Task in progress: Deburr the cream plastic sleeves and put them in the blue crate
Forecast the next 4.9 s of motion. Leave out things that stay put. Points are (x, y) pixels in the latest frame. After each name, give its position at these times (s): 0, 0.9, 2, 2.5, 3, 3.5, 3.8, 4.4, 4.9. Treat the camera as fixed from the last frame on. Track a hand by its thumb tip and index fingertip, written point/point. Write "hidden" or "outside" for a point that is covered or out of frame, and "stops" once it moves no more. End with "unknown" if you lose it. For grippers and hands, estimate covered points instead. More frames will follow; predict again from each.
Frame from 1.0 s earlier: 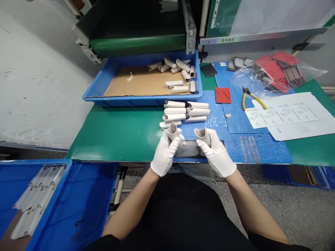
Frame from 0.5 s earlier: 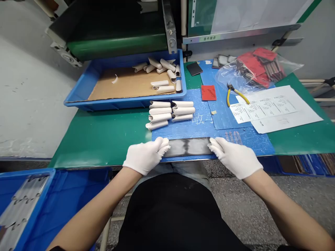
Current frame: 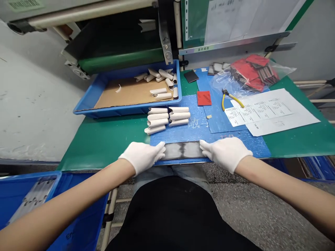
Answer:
cream plastic sleeve: (159, 152) (174, 151) (166, 150) (175, 145) (174, 150) (175, 151) (158, 152) (171, 151) (173, 150)
cream plastic sleeve: (206, 149) (192, 149) (199, 147) (192, 146) (189, 149) (190, 150) (204, 147) (192, 150) (194, 150)
left hand: (165, 151)/(164, 144) (172, 155)/(175, 145) (169, 149)/(160, 149) (172, 146)/(168, 143) (173, 153)/(169, 147) (173, 156)/(171, 149) (158, 156)/(154, 151) (172, 155)/(168, 147) (172, 154)/(168, 147)
right hand: (202, 148)/(201, 142) (196, 152)/(196, 148) (198, 149)/(201, 141) (194, 146)/(196, 143) (191, 151)/(195, 148) (191, 153)/(195, 149) (202, 150)/(206, 144) (193, 155)/(193, 144) (196, 155)/(196, 145)

